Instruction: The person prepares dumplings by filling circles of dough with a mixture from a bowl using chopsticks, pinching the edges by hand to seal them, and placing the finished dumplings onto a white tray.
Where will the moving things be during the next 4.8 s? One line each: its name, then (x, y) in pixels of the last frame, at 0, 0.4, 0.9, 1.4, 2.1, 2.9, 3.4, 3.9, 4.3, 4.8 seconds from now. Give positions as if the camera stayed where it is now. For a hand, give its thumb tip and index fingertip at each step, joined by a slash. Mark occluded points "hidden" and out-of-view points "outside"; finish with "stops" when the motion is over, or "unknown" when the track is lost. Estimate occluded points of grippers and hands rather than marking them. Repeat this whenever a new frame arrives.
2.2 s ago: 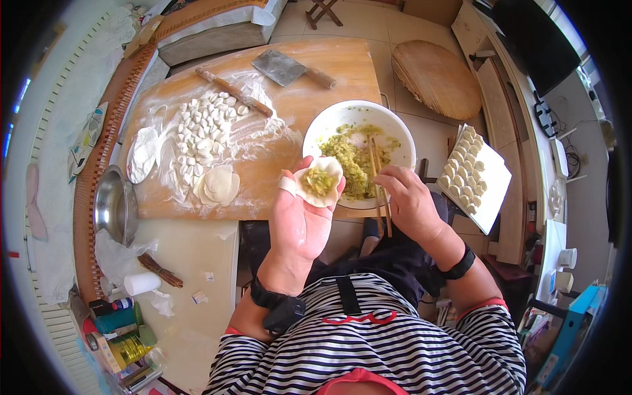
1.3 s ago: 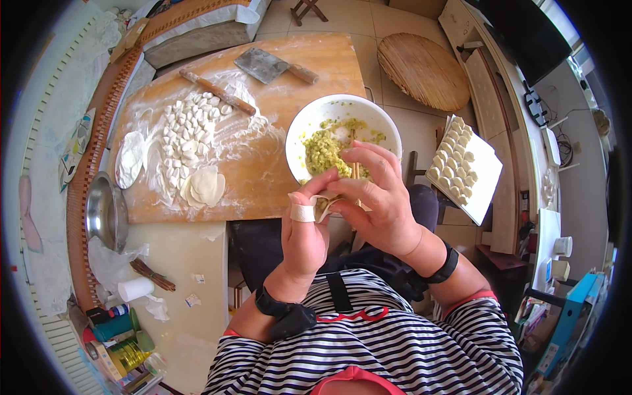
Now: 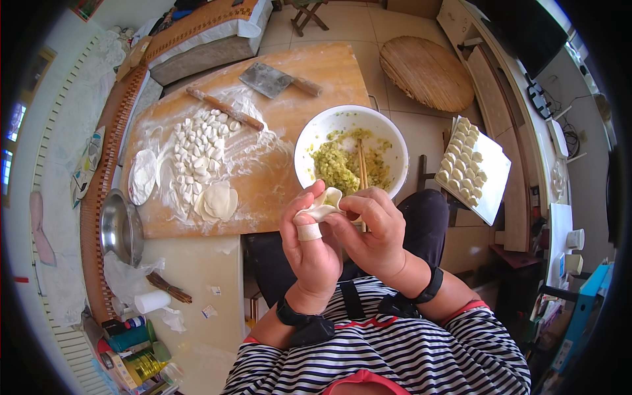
dumpling wrapper with green filling: (326, 204) (326, 206) (328, 209) (337, 210) (288, 206) (251, 202) (226, 166) (214, 152) (486, 155) (485, 170)
left hand: (296, 217)/(308, 195) (304, 221)/(313, 201) (316, 218)/(328, 204) (324, 213)/(340, 189) (319, 206)/(337, 192) (227, 230)/(238, 194) (229, 212)/(222, 198) (224, 212)/(223, 200) (221, 205)/(221, 193) (222, 202)/(218, 193)
right hand: (332, 220)/(344, 207) (335, 220)/(340, 199) (334, 219)/(339, 196) (336, 216)/(349, 188) (327, 211)/(339, 209) (266, 197)/(267, 189) (237, 160)/(240, 156) (235, 150)/(241, 146) (490, 157)/(489, 155) (489, 171)/(488, 170)

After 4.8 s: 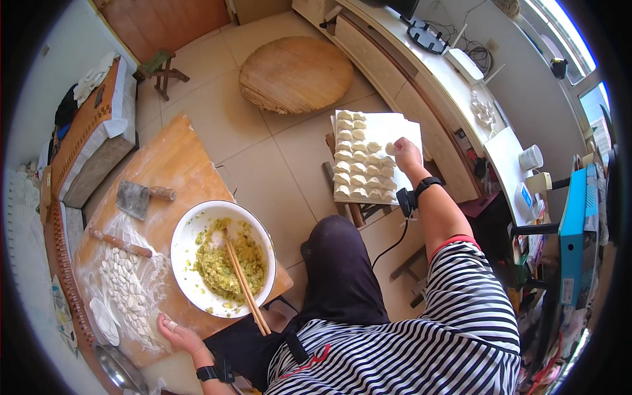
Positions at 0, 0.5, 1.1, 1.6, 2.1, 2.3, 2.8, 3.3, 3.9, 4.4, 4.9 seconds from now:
pair of wooden chopsticks: (247, 286) (247, 286) (247, 286) (243, 277) (223, 277) (235, 309) (238, 319) (254, 321) (257, 361) (261, 325) (261, 365)
dumpling wrapper with green filling: (392, 148) hidden hidden hidden (373, 170) stops
dumpling wrapper with green filling: hidden hidden (170, 310) (156, 313) (162, 327) (179, 339) (226, 337) (232, 302) (238, 315) (245, 316) (247, 316)
left hand: (166, 322)/(160, 314) (162, 324)/(157, 317) (157, 309)/(156, 318) (151, 314)/(148, 315) (156, 338)/(154, 337) (158, 345)/(161, 334) (206, 333)/(212, 322) (219, 311)/(225, 295) (218, 315)/(226, 298) (225, 319)/(232, 299) (228, 318)/(235, 303)
right hand: (397, 147)/(396, 145) (402, 136)/(401, 126) (288, 272)/(264, 270) (263, 286)/(248, 283) (227, 273)/(222, 270) (241, 299)/(234, 298) (252, 307)/(242, 303) (276, 306)/(267, 303) (298, 346)/(285, 349) (295, 302)/(288, 299) (316, 348)/(303, 351)

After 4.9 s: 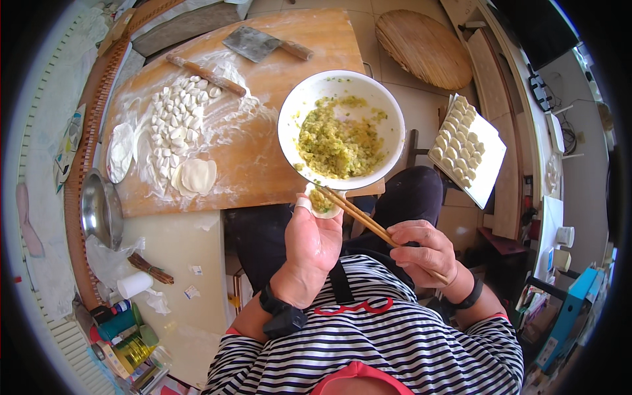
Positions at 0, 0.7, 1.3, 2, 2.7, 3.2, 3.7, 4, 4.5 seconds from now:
pair of wooden chopsticks: (381, 233) (387, 210) (357, 152) stops
dumpling wrapper with green filling: (322, 200) (310, 196) (307, 187) (312, 201) (296, 183) (303, 189) (305, 188) (317, 190) (277, 197)
left hand: (299, 193)/(318, 181) (283, 189)/(301, 177) (264, 177)/(299, 155) (306, 209)/(319, 164) (263, 190)/(285, 176) (271, 188)/(292, 180) (287, 191)/(304, 173) (296, 186)/(315, 173) (294, 202)/(312, 195)
right hand: (394, 258)/(392, 252) (393, 230)/(391, 222) (348, 195)/(337, 186) (326, 199)/(330, 188) (307, 203)/(314, 186) (315, 198)/(321, 178) (316, 195)/(318, 182) (321, 191)/(328, 178) (300, 207)/(316, 198)

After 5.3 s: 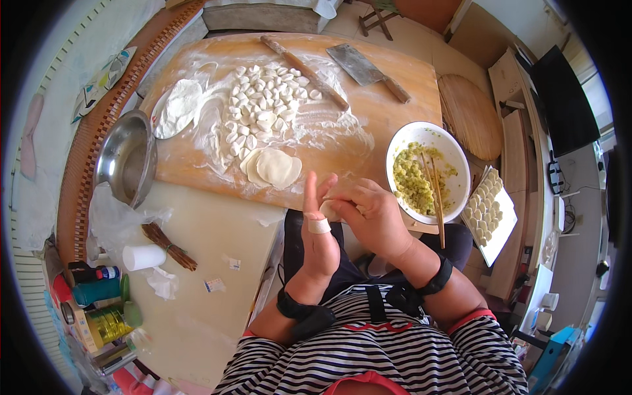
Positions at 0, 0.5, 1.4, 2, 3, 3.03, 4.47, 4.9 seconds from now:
dumpling wrapper with green filling: (331, 209) (302, 129) (461, 181) (524, 310) (486, 247) (485, 248) (494, 249) (494, 249)
left hand: (302, 213)/(308, 173) (294, 188)/(284, 170) (278, 179)/(276, 168) (265, 154)/(259, 146) (269, 171)/(264, 159) (272, 169)/(267, 158) (433, 186)/(426, 152) (256, 163)/(245, 164)
right hand: (337, 202)/(336, 196) (317, 124)/(320, 122) (452, 186)/(442, 178) (514, 310)/(512, 301) (482, 248)/(483, 244) (482, 249)/(484, 245) (445, 247)/(445, 240) (464, 236)/(462, 232)

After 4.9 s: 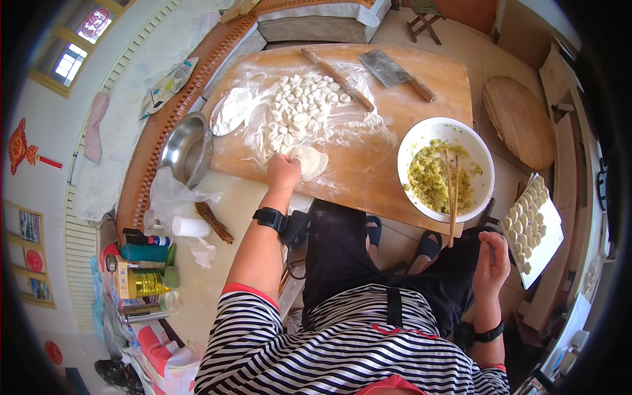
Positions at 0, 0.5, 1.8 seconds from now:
pair of wooden chopsticks: (452, 198) (452, 198) (461, 181)
round dough wrapper: (307, 161) (308, 159) (371, 190)
left hand: (297, 158)/(288, 159) (296, 159)/(290, 160) (340, 176)/(346, 170)
right hand: (487, 243)/(485, 238) (482, 241)/(480, 236) (451, 176)/(446, 174)

